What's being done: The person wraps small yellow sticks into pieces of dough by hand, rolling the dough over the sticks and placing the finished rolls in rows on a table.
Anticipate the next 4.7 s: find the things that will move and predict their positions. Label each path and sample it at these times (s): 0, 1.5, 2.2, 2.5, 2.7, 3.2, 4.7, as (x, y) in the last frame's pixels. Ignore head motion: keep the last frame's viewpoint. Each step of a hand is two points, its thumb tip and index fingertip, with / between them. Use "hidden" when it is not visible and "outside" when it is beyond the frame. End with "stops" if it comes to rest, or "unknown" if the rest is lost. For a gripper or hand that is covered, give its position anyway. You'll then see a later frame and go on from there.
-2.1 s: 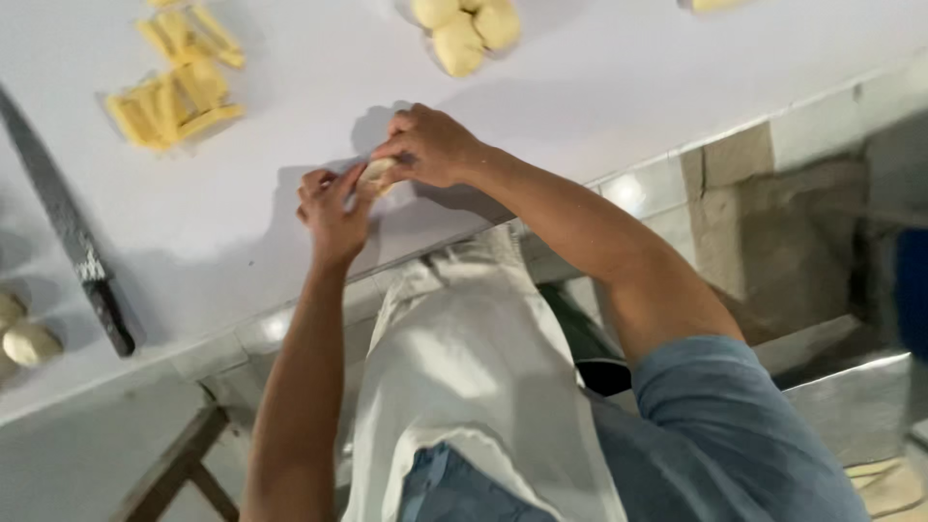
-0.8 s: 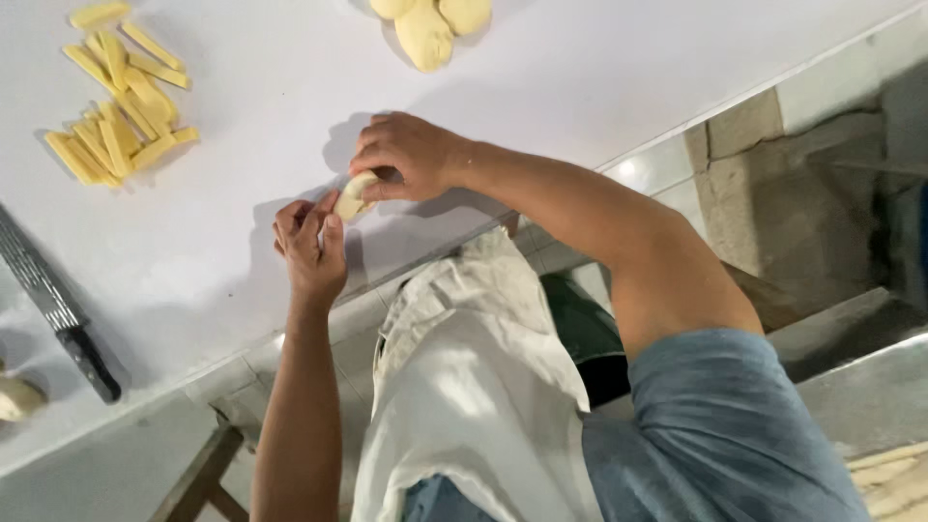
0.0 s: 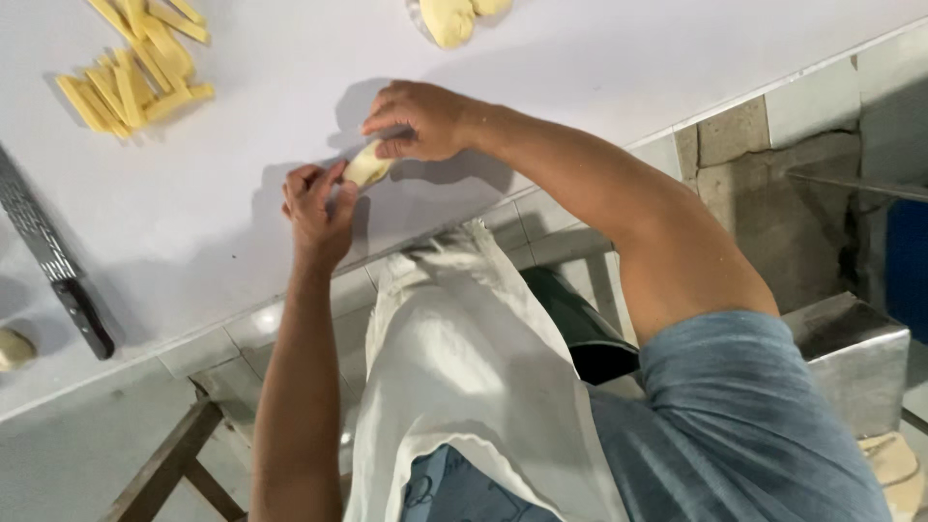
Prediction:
pale dough piece: (368, 164) (367, 198) (343, 217) (333, 224) (340, 244) (359, 241) outside
left hand: (353, 186)/(342, 165) (298, 313)/(264, 307) (348, 389)/(327, 387) (336, 357)/(316, 348) (336, 299)/(305, 285) (356, 247)/(355, 227) outside
right hand: (379, 159)/(366, 132) (355, 231)/(342, 166) (310, 150)/(278, 88) (356, 257)/(326, 188) (388, 255)/(357, 209) (396, 216)/(389, 200) outside

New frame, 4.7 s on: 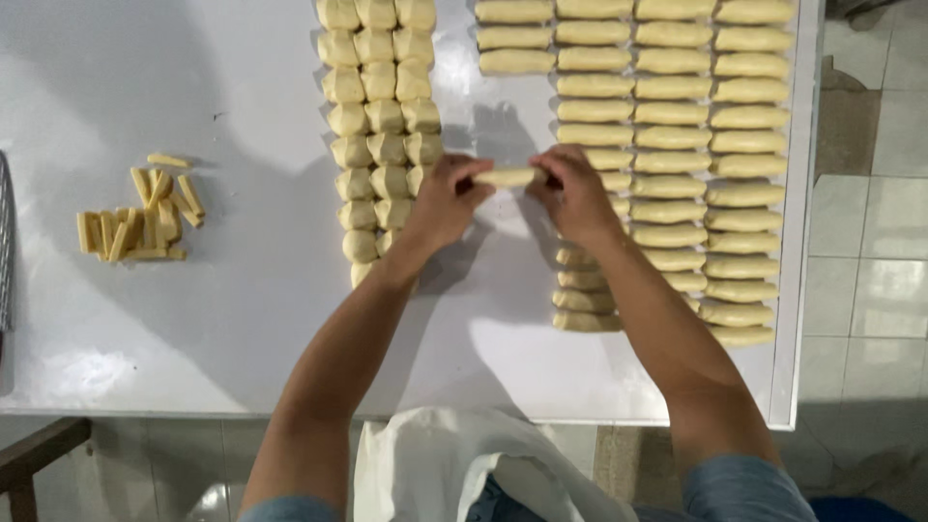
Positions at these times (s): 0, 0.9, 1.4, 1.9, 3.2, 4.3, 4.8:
pale dough piece: (508, 177) (505, 87) (511, 69) (499, 78) (393, 47) stops
pale dough piece: (397, 197) (397, 197) (397, 197) (397, 197) (468, 238) (217, 282) (240, 269)
left hand: (490, 186)/(488, 162) (480, 119)/(473, 95) (397, 281)/(399, 266) (350, 328)/(352, 314) (191, 343)/(195, 328) (299, 315)/(287, 274) (298, 295)/(301, 281)
right hand: (530, 188)/(532, 162) (493, 104)/(515, 47) (493, 97)/(512, 45) (490, 121)/(508, 68) (508, 229)/(521, 223) (235, 212)/(248, 156) (301, 251)/(298, 231)

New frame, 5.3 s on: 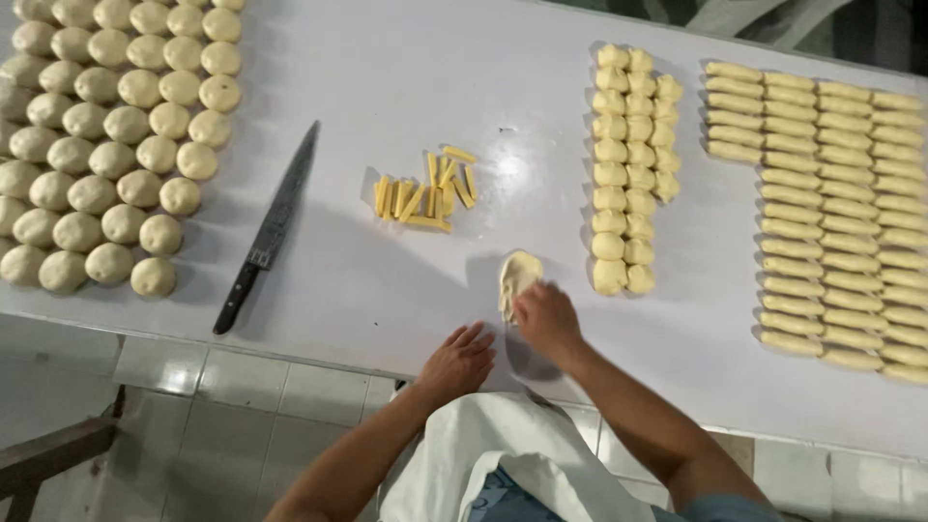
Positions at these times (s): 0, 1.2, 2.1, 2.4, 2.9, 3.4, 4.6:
pale dough piece: (519, 284) (533, 308) (530, 302) (529, 304) (533, 309) (528, 239) (538, 302)
left hand: (489, 363)/(492, 345) (531, 290)/(520, 289) (523, 314)/(520, 294) (524, 317)/(523, 298) (517, 330)/(510, 281) (461, 386)/(432, 351) (528, 313)/(529, 288)
right hand: (515, 306)/(520, 308) (543, 292)/(547, 282) (538, 317)/(541, 295) (538, 320)/(540, 295) (554, 326)/(554, 294) (510, 206)/(546, 172) (558, 316)/(555, 289)

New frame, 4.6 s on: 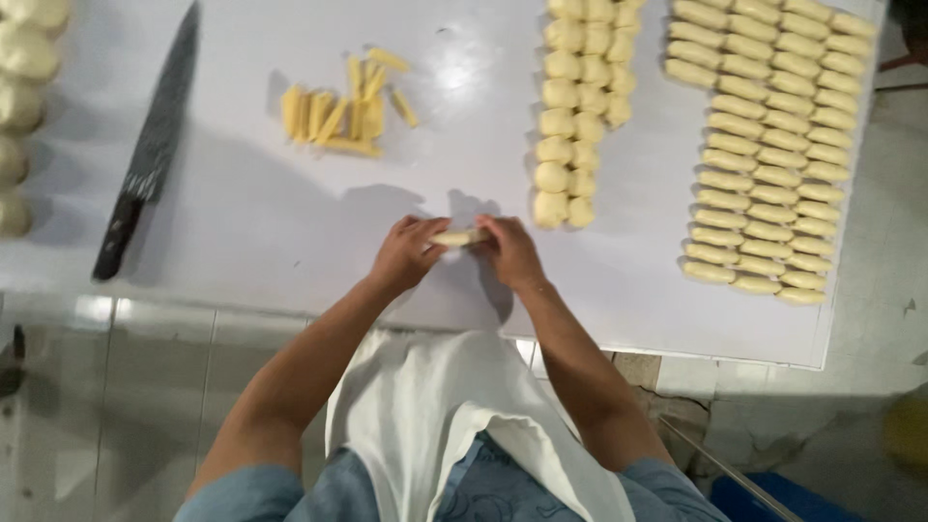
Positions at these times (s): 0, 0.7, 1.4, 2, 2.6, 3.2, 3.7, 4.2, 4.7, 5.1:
pale dough piece: (457, 238) (638, 133) (657, 123) (651, 96) stops
pale dough piece: (619, 110) (619, 110) (619, 110) (579, 142) (407, 245) (413, 241) (409, 230) (420, 238) (436, 277) (406, 263)
small yellow stick: (403, 107) (403, 107) (403, 107) (403, 107) (403, 107) (403, 107) (403, 107) (403, 107) (392, 155) (414, 228)
left hand: (446, 249)/(448, 222) (632, 135)/(639, 114) (648, 129)/(656, 97) (387, 305)/(391, 291) (404, 295)/(407, 268) (424, 285)/(422, 248) (411, 276)/(413, 260) (403, 322)/(405, 297) (391, 331)/(389, 327) (390, 232)/(390, 232)
right hand: (478, 251)/(477, 223) (661, 147)/(672, 131) (649, 152)/(660, 138) (568, 154)/(573, 143) (404, 231)/(429, 215) (375, 184)/(391, 129) (415, 227)/(418, 220) (426, 263)/(435, 268) (406, 148)/(414, 153) (440, 230)/(439, 217)

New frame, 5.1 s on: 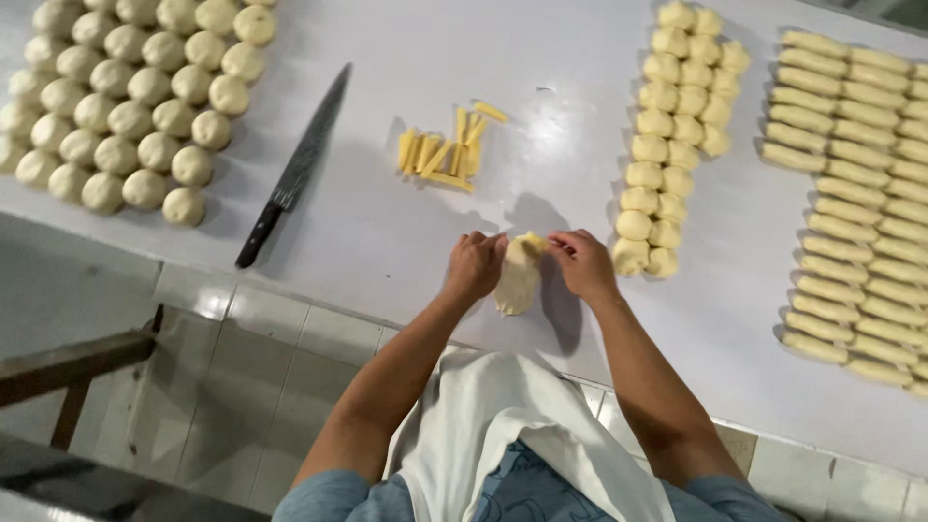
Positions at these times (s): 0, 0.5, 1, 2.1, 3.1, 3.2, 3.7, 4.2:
pale dough piece: (518, 276) (516, 275) (519, 261) (539, 283) (534, 243) (518, 267) (536, 263) (763, 200)
left hand: (506, 248)/(504, 250) (514, 252)/(510, 240) (514, 264)/(517, 246) (470, 285)/(460, 252) (441, 286)/(429, 262) (445, 285)/(441, 264) (524, 269)/(519, 241) (729, 206)/(739, 183)
right hand: (553, 251)/(553, 240) (531, 259)/(543, 250) (530, 268)/(536, 248) (538, 304)/(556, 269) (489, 236)/(526, 196) (486, 306)/(510, 253) (555, 277)/(554, 258) (770, 218)/(774, 206)

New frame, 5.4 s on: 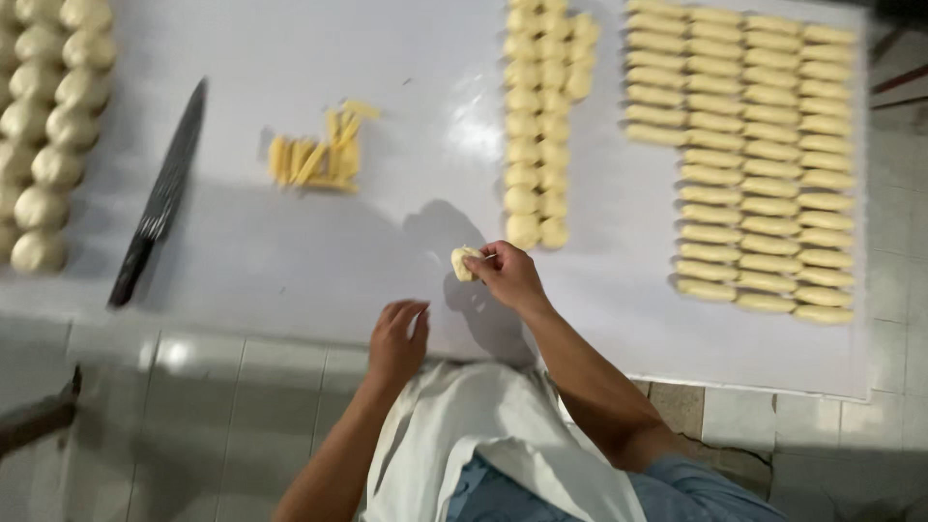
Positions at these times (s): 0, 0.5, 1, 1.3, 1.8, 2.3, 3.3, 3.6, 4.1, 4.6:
pale dough piece: (465, 262) (439, 259) (439, 276) (446, 265) (452, 289) (457, 286) (467, 279) (464, 273) (461, 261) (481, 274)
small yellow stick: hidden hidden hidden hidden (371, 157) (385, 158) (473, 256) hidden hidden hidden
left hand: (422, 315)/(424, 304) (453, 307)/(455, 272) (445, 312)/(446, 303) (442, 323)/(445, 296) (419, 363)/(419, 348) (391, 365)/(391, 353) (470, 247)/(467, 240) (470, 260)/(456, 255) (461, 270)/(454, 245) (472, 279)/(467, 262)
right hand: (464, 261)/(479, 259) (416, 231)/(436, 191) (428, 243)/(426, 231) (449, 312)/(446, 294) (384, 181)/(392, 181) (389, 172)/(400, 155) (483, 251)/(484, 244) (475, 258)/(476, 248) (475, 268)/(479, 247) (480, 285)/(481, 265)

